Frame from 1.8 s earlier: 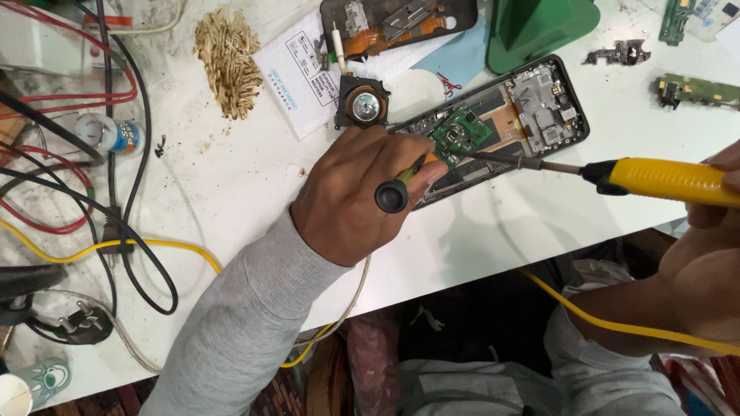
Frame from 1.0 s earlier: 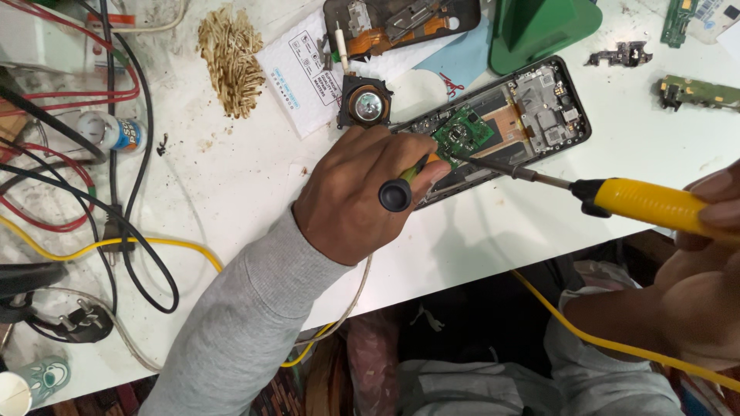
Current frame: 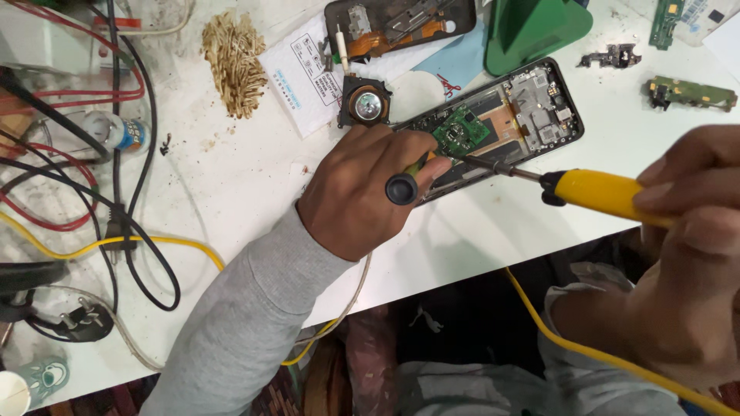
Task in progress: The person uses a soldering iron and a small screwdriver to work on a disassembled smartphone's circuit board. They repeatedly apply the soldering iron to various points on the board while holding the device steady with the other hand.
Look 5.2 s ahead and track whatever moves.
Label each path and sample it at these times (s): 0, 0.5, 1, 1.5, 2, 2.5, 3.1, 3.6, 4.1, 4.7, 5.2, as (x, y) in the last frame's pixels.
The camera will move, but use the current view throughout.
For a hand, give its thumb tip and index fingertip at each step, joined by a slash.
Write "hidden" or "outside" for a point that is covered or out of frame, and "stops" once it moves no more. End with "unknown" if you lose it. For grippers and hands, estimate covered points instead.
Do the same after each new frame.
yellow soldering iron: (584, 188) (666, 183) (631, 187) (642, 189) (627, 187) (623, 192) (611, 188) (604, 204) (606, 199) (612, 188) (644, 155)
right hand: (560, 257)/(648, 240) (655, 240)/(706, 232) (729, 220)/(710, 220) outside/(715, 222) outside/(707, 216) outside/(694, 214) outside/(684, 202) (723, 268)/(678, 215) (733, 258)/(676, 220) outside/(686, 202) outside/(689, 177)

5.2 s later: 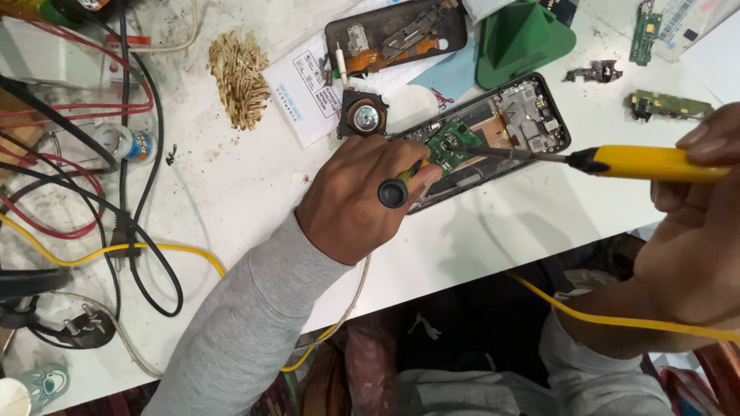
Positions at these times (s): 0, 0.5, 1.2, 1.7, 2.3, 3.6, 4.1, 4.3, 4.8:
yellow soldering iron: (620, 162) (616, 175) (598, 182) (596, 180) (610, 165) (718, 177) (675, 176) (662, 178) (626, 185)
small green and black screwdriver: (402, 180) (399, 180) (399, 181) (401, 183) (398, 180) (389, 198) (392, 204) (391, 197) (396, 191)
green circuit board with orange ribbon cable: (453, 146) (451, 145) (447, 145) (444, 143) (444, 146) (473, 149) (471, 156) stops
left hand: (432, 174)/(416, 167) (431, 174)/(414, 164) (429, 174)/(411, 164) (428, 174)/(410, 164) (427, 173)/(409, 168) (417, 177)/(424, 153) (421, 181)/(426, 160) (422, 176)/(423, 158) (427, 176)/(421, 158)
right hand: (718, 187)/(663, 182) (717, 194)/(669, 189) (710, 203)/(670, 197) (711, 205)/(677, 200) (719, 166)/(676, 178) outside/(711, 239) (724, 225)/(686, 232) (717, 224)/(680, 223) (735, 219)/(684, 216)

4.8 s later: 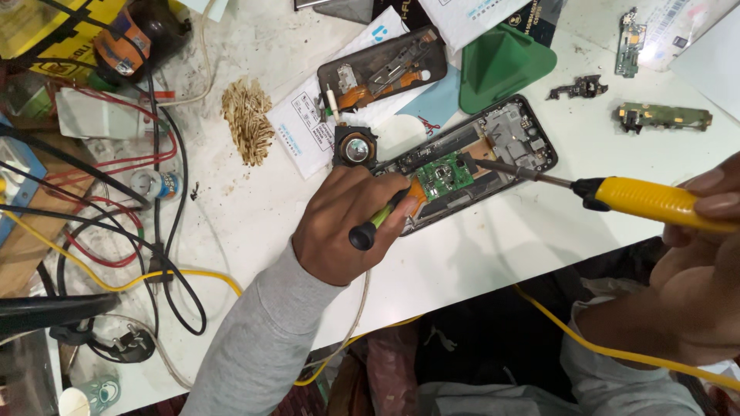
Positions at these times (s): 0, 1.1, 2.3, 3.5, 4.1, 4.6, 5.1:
yellow soldering iron: (622, 194) (590, 187) (588, 199) (584, 188) (590, 181) (585, 181) (586, 187)
small green and black screwdriver: (379, 217) (387, 213) (390, 214) stops
left hand: (409, 201)/(400, 186) (417, 203)/(403, 185) (420, 202)/(406, 185) stops
right hand: (736, 225)/(687, 223) (720, 208)/(667, 211) (720, 228)/(667, 227) (719, 217)/(663, 212) (723, 208)/(668, 203) (728, 209)/(674, 202) (721, 214)/(674, 204)

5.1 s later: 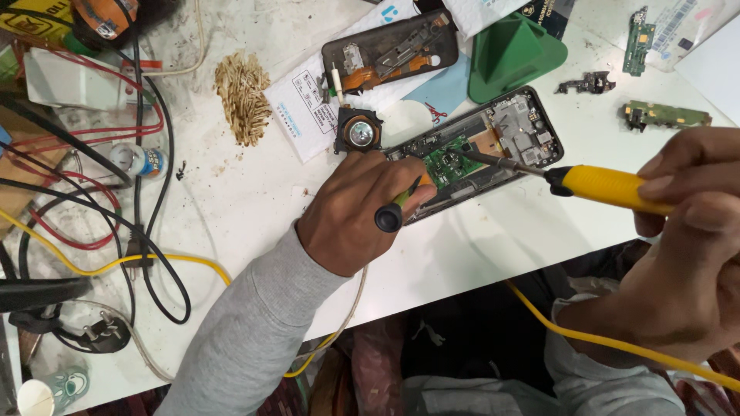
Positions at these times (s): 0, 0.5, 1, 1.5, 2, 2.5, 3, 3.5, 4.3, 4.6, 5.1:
yellow soldering iron: (590, 184) (586, 187) (585, 188) (578, 187) (591, 177) (613, 175) (570, 31) (280, 56) (260, 69) stops
small green and black screwdriver: (400, 200) (400, 199) (398, 201) (400, 198) (396, 200) (397, 200) (408, 218) (421, 207) stops
green circuit board with orange ribbon cable: (452, 161) (450, 159) (450, 159) (448, 157) (447, 160) (446, 158) (428, 168) (425, 169) stops
left hand: (429, 193)/(415, 175) (427, 191)/(414, 175) (426, 190)/(414, 174) (427, 191)/(414, 172) (425, 190)/(412, 175) (424, 191)/(411, 176) (419, 206)/(406, 190) (423, 202)/(409, 180) (425, 195)/(408, 176) (425, 195)/(407, 177) (424, 197)/(406, 182)
right hand: (723, 215)/(674, 204) (714, 226)/(669, 213) (710, 229)/(667, 213) (705, 225)/(665, 209) (706, 214)/(668, 196) (703, 217)/(666, 198) (631, 123)/(591, 116) (290, 13)/(296, 17) (261, 32)/(270, 31) (268, 24)/(275, 27) (269, 20)/(279, 26)

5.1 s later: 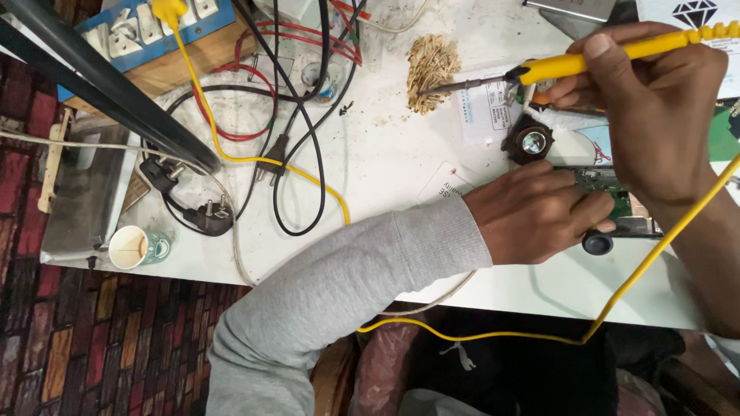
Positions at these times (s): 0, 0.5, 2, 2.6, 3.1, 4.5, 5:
yellow soldering iron: (547, 69) (577, 51) outside outside outside outside outside
small green and black screwdriver: (598, 238) (593, 236) (580, 233) stops
green circuit board with orange ribbon cable: (617, 202) (615, 203) (646, 212) (643, 210) (638, 210) stops
left hand: (604, 229)/(589, 211) (599, 230)/(582, 212) (604, 232)/(609, 216) (605, 233)/(604, 218) stops
right hand: (595, 37)/(581, 44) (641, 21)/(614, 41) outside (739, 383)/outside (699, 387)/outside (681, 355)/outside (710, 376)/outside

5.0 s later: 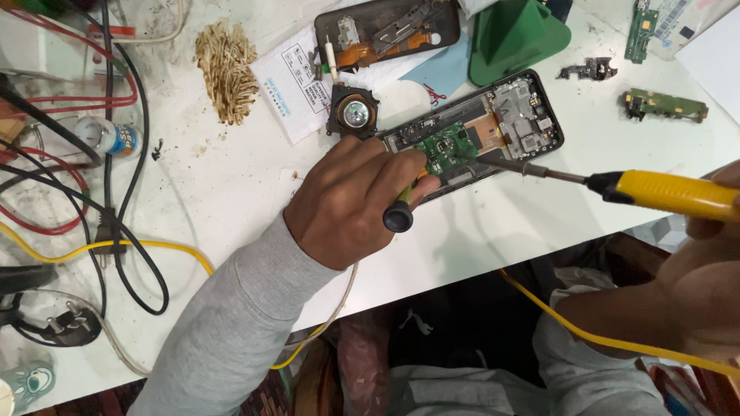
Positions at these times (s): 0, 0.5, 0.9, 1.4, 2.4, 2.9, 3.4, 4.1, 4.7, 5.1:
yellow soldering iron: (642, 188) (624, 186) (626, 186) (620, 185) (590, 199) (584, 196) (586, 197) (583, 194) (593, 196) (592, 196)
right hand: (586, 279)/(721, 210) (595, 266)/(716, 203) (606, 260)/(713, 203) (620, 251)/(712, 203) (636, 248)/(691, 215) (647, 240)/(686, 213) (660, 234)/(683, 215) (682, 224)/(679, 216) (700, 211)/(676, 214) (715, 210)/(668, 210)

